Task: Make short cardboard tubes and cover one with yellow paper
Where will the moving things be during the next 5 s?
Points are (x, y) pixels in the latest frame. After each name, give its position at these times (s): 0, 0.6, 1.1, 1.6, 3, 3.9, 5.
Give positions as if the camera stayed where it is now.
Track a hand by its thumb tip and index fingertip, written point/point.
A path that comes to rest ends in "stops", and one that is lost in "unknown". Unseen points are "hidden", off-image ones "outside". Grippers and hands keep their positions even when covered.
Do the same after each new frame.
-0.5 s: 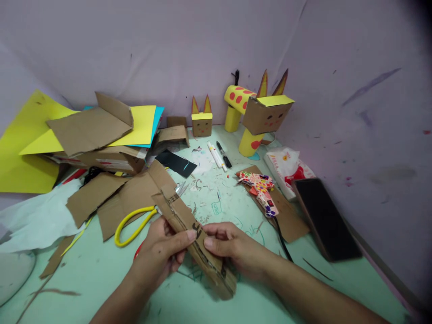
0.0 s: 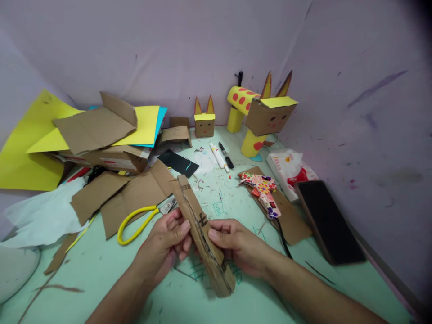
brown cardboard tube: (203, 236) (191, 226) (182, 218) (173, 211) (181, 216) stops
colorful patterned glue gun: (262, 190) (262, 190) (262, 190) (262, 190) (232, 229) (230, 231) (246, 178)
left hand: (197, 221)/(198, 214) (186, 212)/(185, 204) (176, 210)/(173, 205) (172, 215)/(159, 211) (180, 210)/(172, 204) (180, 210)/(176, 201) (177, 209)/(169, 202)
right hand: (206, 234)/(194, 243) (228, 157)/(229, 156) (293, 169)/(292, 177) (335, 218)/(326, 219) (235, 250)/(221, 218) (231, 250)/(219, 224) (244, 184)/(245, 182)

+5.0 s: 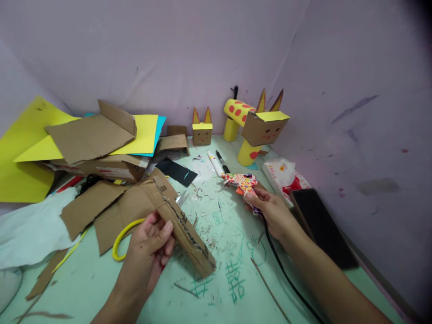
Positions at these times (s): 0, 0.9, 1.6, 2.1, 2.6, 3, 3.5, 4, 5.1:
brown cardboard tube: (181, 228) (202, 244) (202, 243) (203, 243) (204, 241) (207, 237) (213, 241) (209, 231) (202, 215)
white wet wipe: (35, 230) (35, 230) (35, 230) (35, 230) (35, 230) (35, 230) (35, 230) (51, 214) (201, 271)
left hand: (179, 221)/(170, 213) (195, 231)/(194, 221) (200, 236)/(193, 216) (202, 240)/(191, 212) (210, 251)/(193, 208) (185, 232)/(198, 213) (142, 235)/(133, 206) (61, 221)/(50, 217) (191, 266)/(190, 276)
right hand: (243, 193)/(244, 191) (208, 242)/(206, 231) (206, 239)/(209, 235) (202, 239)/(209, 233) (202, 239)/(211, 234) (211, 234)/(213, 231) (219, 232)/(208, 221) (217, 232)/(207, 220) (204, 277)/(192, 275)

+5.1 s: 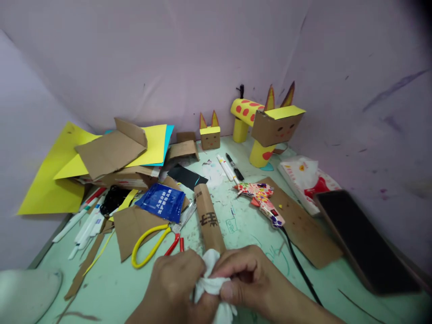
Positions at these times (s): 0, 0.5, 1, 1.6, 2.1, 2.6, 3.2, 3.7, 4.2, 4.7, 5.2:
brown cardboard tube: (210, 222) (210, 222) (210, 222) (210, 222) (210, 222) (210, 222) (212, 233) (207, 264) (212, 265) (210, 269) (208, 268)
white wet wipe: (213, 286) (226, 288) (218, 302) (237, 307) (216, 286) (133, 228) (86, 227) stops
left hand: (203, 280)/(202, 291) (219, 303)/(213, 289) (228, 299)/(213, 305) (207, 274)/(204, 282) (207, 296)/(205, 282) (132, 227)/(131, 235) (95, 223)/(93, 220) (204, 244)/(202, 245) (208, 254)/(197, 252) (210, 260)/(195, 257) (209, 260)/(194, 259)
right hand: (215, 295)/(204, 290) (229, 269)/(222, 264) (214, 316)/(207, 311) (235, 279)/(232, 294) (220, 288)/(217, 288) (233, 237)/(230, 227) (206, 216)/(214, 199) (213, 247)/(222, 238) (213, 255)/(220, 246) (209, 268)/(217, 252) (209, 269)/(217, 254)

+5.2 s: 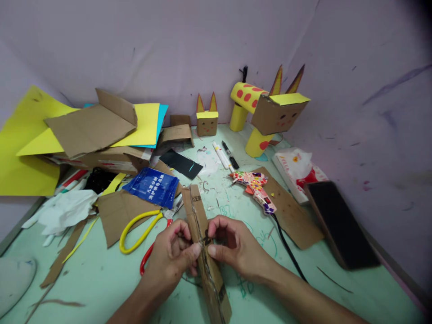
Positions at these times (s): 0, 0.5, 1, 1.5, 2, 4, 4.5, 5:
brown cardboard tube: (205, 252) (206, 257) (211, 261) (203, 269) (212, 270) (170, 219) (173, 219) (168, 225)
colorful patterned glue gun: (255, 187) (255, 187) (255, 187) (255, 187) (255, 187) hidden hidden (244, 199)
left hand: (205, 244)/(189, 243) (200, 237)/(195, 256) (193, 234)/(190, 244) (192, 223)/(190, 216) (189, 221)/(190, 223) (143, 240)/(153, 238) (142, 240)/(152, 239) (132, 242)/(140, 236)
right hand: (205, 253)/(213, 238) (206, 243)/(223, 247) (213, 243)/(219, 236) (205, 230)/(206, 218) (212, 228)/(211, 212) unknown

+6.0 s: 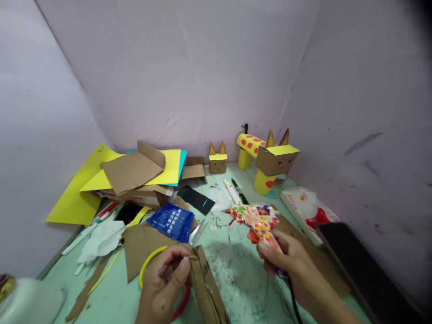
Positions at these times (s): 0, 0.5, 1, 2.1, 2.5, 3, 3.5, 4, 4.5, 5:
brown cardboard tube: (208, 288) (220, 288) (218, 284) (221, 289) (224, 297) (233, 321) outside outside (252, 268) (246, 269)
colorful patterned glue gun: (257, 221) (245, 235) stops
left hand: (186, 258)/(190, 259) (207, 255)/(208, 260) (207, 254)/(208, 262) (211, 253)/(207, 255) (211, 255)/(207, 261) (215, 256)/(208, 262) (214, 256)/(207, 258) (216, 252)/(207, 242) (241, 306)/(238, 278) (231, 295)/(231, 282)
right hand: (255, 246)/(257, 253) (251, 241)/(247, 232) (213, 252)/(213, 251) (215, 254)/(216, 249) (214, 257)/(215, 250) (216, 260)/(218, 254) (212, 256)/(205, 275) (227, 236)/(219, 248) (280, 226)/(264, 229) (277, 229)/(262, 232)

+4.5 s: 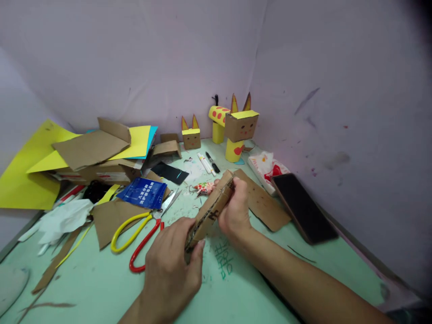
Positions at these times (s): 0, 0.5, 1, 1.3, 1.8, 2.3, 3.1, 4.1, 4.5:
brown cardboard tube: (210, 212) (205, 214) (192, 213) (181, 216) (184, 212) (189, 220) (184, 231) (182, 235) (185, 233)
left hand: (200, 242)/(197, 222) (192, 236)/(191, 225) (179, 229)/(178, 222) (161, 226)/(159, 212) (160, 226)/(164, 215) (167, 235)/(175, 225) (174, 241)/(182, 237) (160, 246)/(168, 239) (161, 245)/(169, 238)
right hand: (235, 177)/(222, 182) (233, 180)/(220, 184) (218, 178)/(214, 176) (215, 198)/(208, 183) (214, 197)/(210, 191) (210, 219)/(202, 212) (192, 238)/(188, 233) (197, 237)/(191, 235) (199, 237)/(191, 234)

